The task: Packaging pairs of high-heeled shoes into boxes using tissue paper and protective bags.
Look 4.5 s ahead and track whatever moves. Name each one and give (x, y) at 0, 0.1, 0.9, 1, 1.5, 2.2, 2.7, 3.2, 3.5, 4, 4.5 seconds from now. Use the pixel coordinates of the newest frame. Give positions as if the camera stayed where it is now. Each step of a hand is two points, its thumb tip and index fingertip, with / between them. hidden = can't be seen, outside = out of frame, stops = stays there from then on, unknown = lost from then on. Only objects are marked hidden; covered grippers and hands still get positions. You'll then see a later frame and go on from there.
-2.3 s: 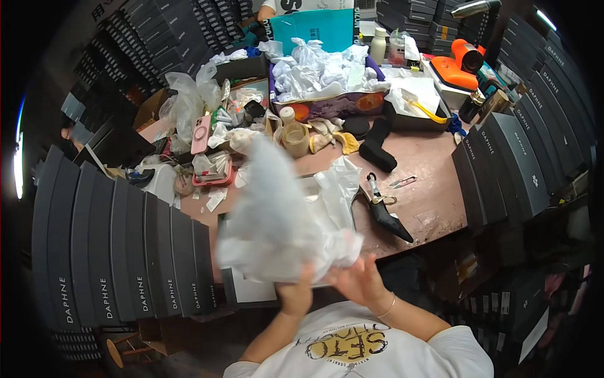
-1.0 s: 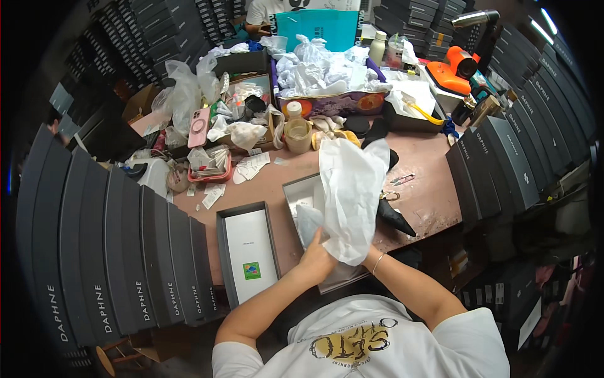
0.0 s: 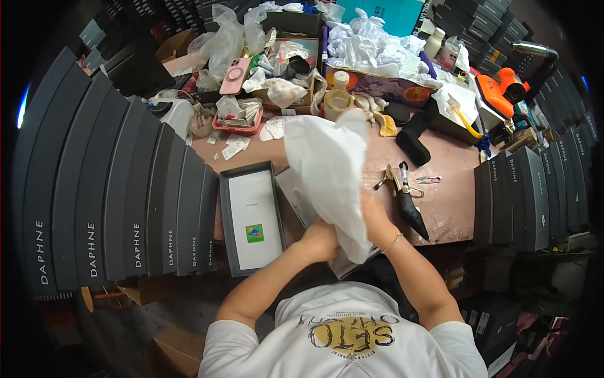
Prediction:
black high-heeled shoe: (408, 208) (408, 208) (406, 198) (403, 201) (397, 198) (398, 230) (387, 216) (379, 200) (383, 170) hidden hidden
white protective shoe bag: (329, 175) (320, 167) (317, 171) (321, 168) (315, 163) (370, 154) (371, 156) (380, 189) (380, 179) (321, 191) (424, 215)
gray shoebox base: (307, 210) (316, 211) (356, 202) stops
left hand: (337, 245)/(348, 229) (339, 246)/(347, 230) (302, 218)/(302, 210) (304, 208)/(307, 194) (275, 209)/(283, 181) (349, 194)/(357, 153) (349, 225)/(358, 184) (391, 279)/(412, 259) (366, 262)/(342, 214) (277, 229)/(273, 169) (396, 205)/(390, 175)
right hand: (345, 210)/(342, 193) (348, 207)/(347, 197) (401, 219)/(414, 199) (398, 219)/(407, 203) (410, 203)/(406, 191) (425, 266)/(414, 223) (408, 215)/(390, 221) (383, 192)/(372, 182) (385, 201)/(380, 185) (421, 223)/(380, 185) (432, 233)/(416, 214)

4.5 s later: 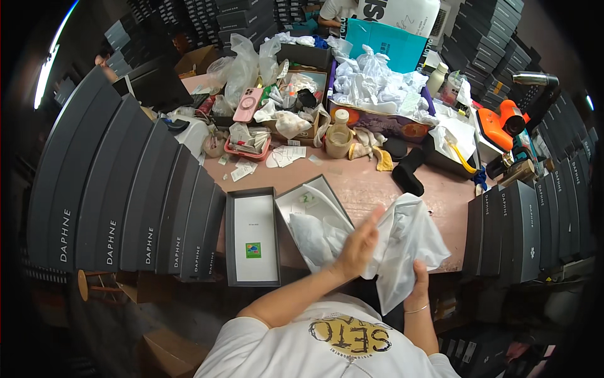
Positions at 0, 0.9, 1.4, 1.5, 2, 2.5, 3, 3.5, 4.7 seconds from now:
white protective shoe bag: (406, 246) (312, 226) hidden hidden hidden hidden hidden hidden hidden
gray shoebox base: (319, 227) (319, 227) (319, 247) (316, 244) (405, 228) hidden hidden hidden hidden
gray DAPHNE shoebox lid: (253, 237) (252, 236) (343, 235) (331, 238) (433, 230) hidden hidden hidden hidden
gray shoebox base: (75, 180) (75, 180) (75, 180) (75, 180) (75, 180) (75, 180) (56, 212) (302, 245) (351, 231)
gray DAPHNE shoebox lid: (51, 167) (51, 167) (51, 167) (51, 167) (51, 167) (51, 167) (35, 190) (313, 216) (310, 217)
left hand: (377, 236)/(377, 209) (278, 255)/(273, 253) (302, 265)/(293, 248) (289, 249)/(287, 239) (350, 258)/(360, 227) (368, 287)/(377, 265) (333, 280)/(336, 258) (254, 238)/(288, 223) (269, 234)/(252, 202)
right hand: (413, 263)/(401, 245) (317, 222)/(319, 212) (358, 239)/(361, 233) (342, 235)/(346, 229) (427, 250)/(431, 211) (534, 227)/(542, 202) (69, 236)/(59, 241) (348, 303)/(360, 289) (356, 232)/(356, 211)

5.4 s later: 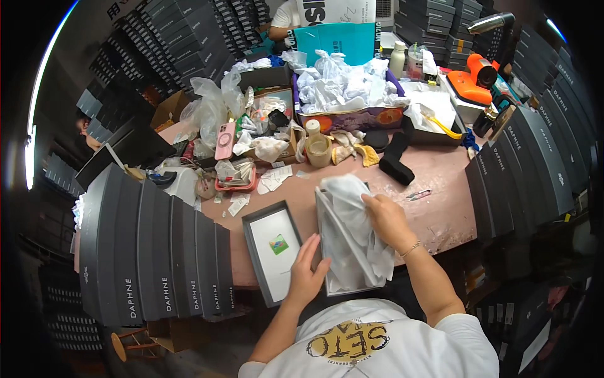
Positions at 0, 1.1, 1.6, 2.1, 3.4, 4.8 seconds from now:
white protective shoe bag: (357, 227) (275, 249) (291, 246) (304, 244) (282, 224) (282, 224)
black high-heeled shoe: (357, 217) (272, 246) (288, 247) (302, 249) (358, 252) (302, 260)
left hand: (329, 259)/(317, 238) (270, 248)/(274, 235) (272, 232)/(283, 225) (269, 235)/(283, 226) (299, 249)/(295, 228) (275, 253)/(287, 241)
right hand: (370, 209)/(363, 196) (351, 248)/(350, 226) (335, 273)/(324, 252) (349, 270)/(340, 263) (379, 263)/(370, 236) (292, 282)/(302, 267)

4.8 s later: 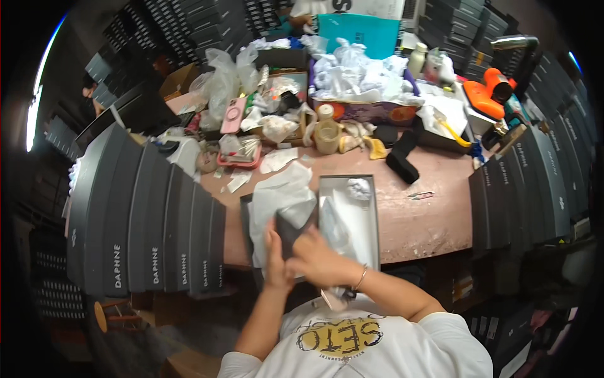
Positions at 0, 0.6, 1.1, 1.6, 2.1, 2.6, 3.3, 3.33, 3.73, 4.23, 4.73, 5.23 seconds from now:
black high-heeled shoe: (297, 246) (303, 267) (304, 259) (298, 266) (319, 269) (324, 269) (346, 247) (350, 247) (324, 235) (299, 223) (307, 231) (265, 225)
crumpled white tissue wad: (359, 189) (359, 189) (359, 189) (359, 189) (359, 189) (359, 189) (369, 192) (366, 193) (352, 212) (300, 225) (307, 227) hidden
left hand: (271, 236)/(284, 225) (288, 234)/(288, 220) (295, 231)/(299, 220) (279, 244)/(273, 233) (302, 243)/(303, 229) (306, 242)/(310, 227) (344, 259)/(338, 237) (345, 260)/(342, 240) (325, 247)/(327, 237) (309, 245)/(309, 232) (303, 248)/(298, 231) (335, 265)/(307, 235)
right hand: (285, 266)/(297, 253) (318, 285)/(310, 283) (297, 261)/(307, 257) (284, 259)/(295, 257) (306, 276)/(317, 268) (327, 314)/(325, 283) (371, 188)/(369, 179) (367, 189)/(365, 181) (355, 214)/(353, 202) (317, 250)/(306, 235) (315, 237)/(318, 202) (345, 234)/(350, 208)

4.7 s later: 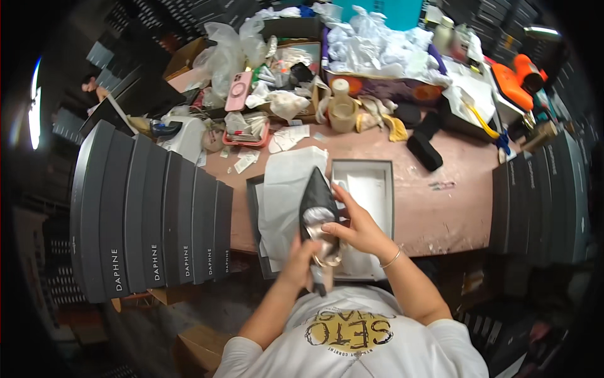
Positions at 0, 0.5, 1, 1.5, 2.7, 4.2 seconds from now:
black high-heeled shoe: (319, 219) (278, 208) stops
white protective shoe bag: (345, 217) (355, 215) (327, 213) (294, 247) (349, 224) (349, 224)
black high-heeled shoe: hidden hidden (329, 208) (309, 196) (358, 234) (324, 224)
left hand: (313, 239)/(310, 219) (345, 262)/(318, 227) (335, 252)/(322, 226) (280, 233)/(289, 216) (363, 245)/(353, 213) (319, 241)/(310, 214)
right hand: (327, 230)/(333, 190) (360, 227)/(367, 197) (349, 216)/(349, 205) (370, 254)/(370, 220) (358, 194)/(364, 191) (327, 234)/(322, 212)

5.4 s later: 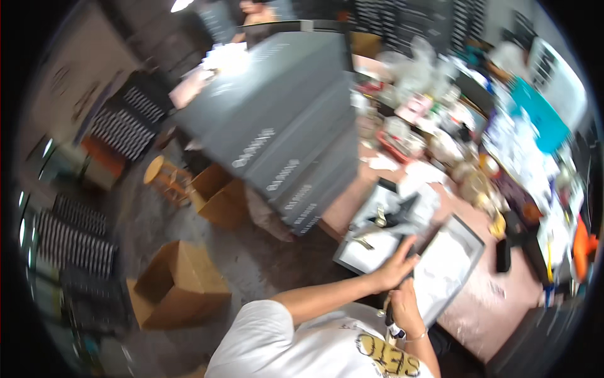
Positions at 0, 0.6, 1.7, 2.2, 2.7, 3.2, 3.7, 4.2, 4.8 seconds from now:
black high-heeled shoe: (401, 279) (397, 284) (406, 270) (412, 261) (413, 248) (418, 243) (423, 242) (447, 196) (434, 201)
crumpled white tissue wad: hidden (439, 259) (433, 255) (415, 263) hidden hidden hidden hidden hidden
black wiping cloth: (505, 250) (505, 250) (505, 250) (505, 250) (505, 250) (505, 250) (505, 250) (507, 236) (444, 238)
left hand: (415, 257)/(413, 236) (412, 250)/(413, 237) (399, 288)/(401, 262) (403, 289)/(405, 257) (405, 246)/(423, 253) (413, 241)/(439, 251) (418, 256)/(425, 262) (444, 206)/(447, 219) (421, 210)/(433, 218)
right hand: (391, 292)/(391, 281) (394, 272)/(394, 274) (433, 268)/(437, 256) (413, 276)/(423, 261) (432, 278)/(449, 252) (404, 298)/(405, 289) (452, 285)/(452, 277) (495, 248)/(505, 238) (436, 260)/(443, 240)

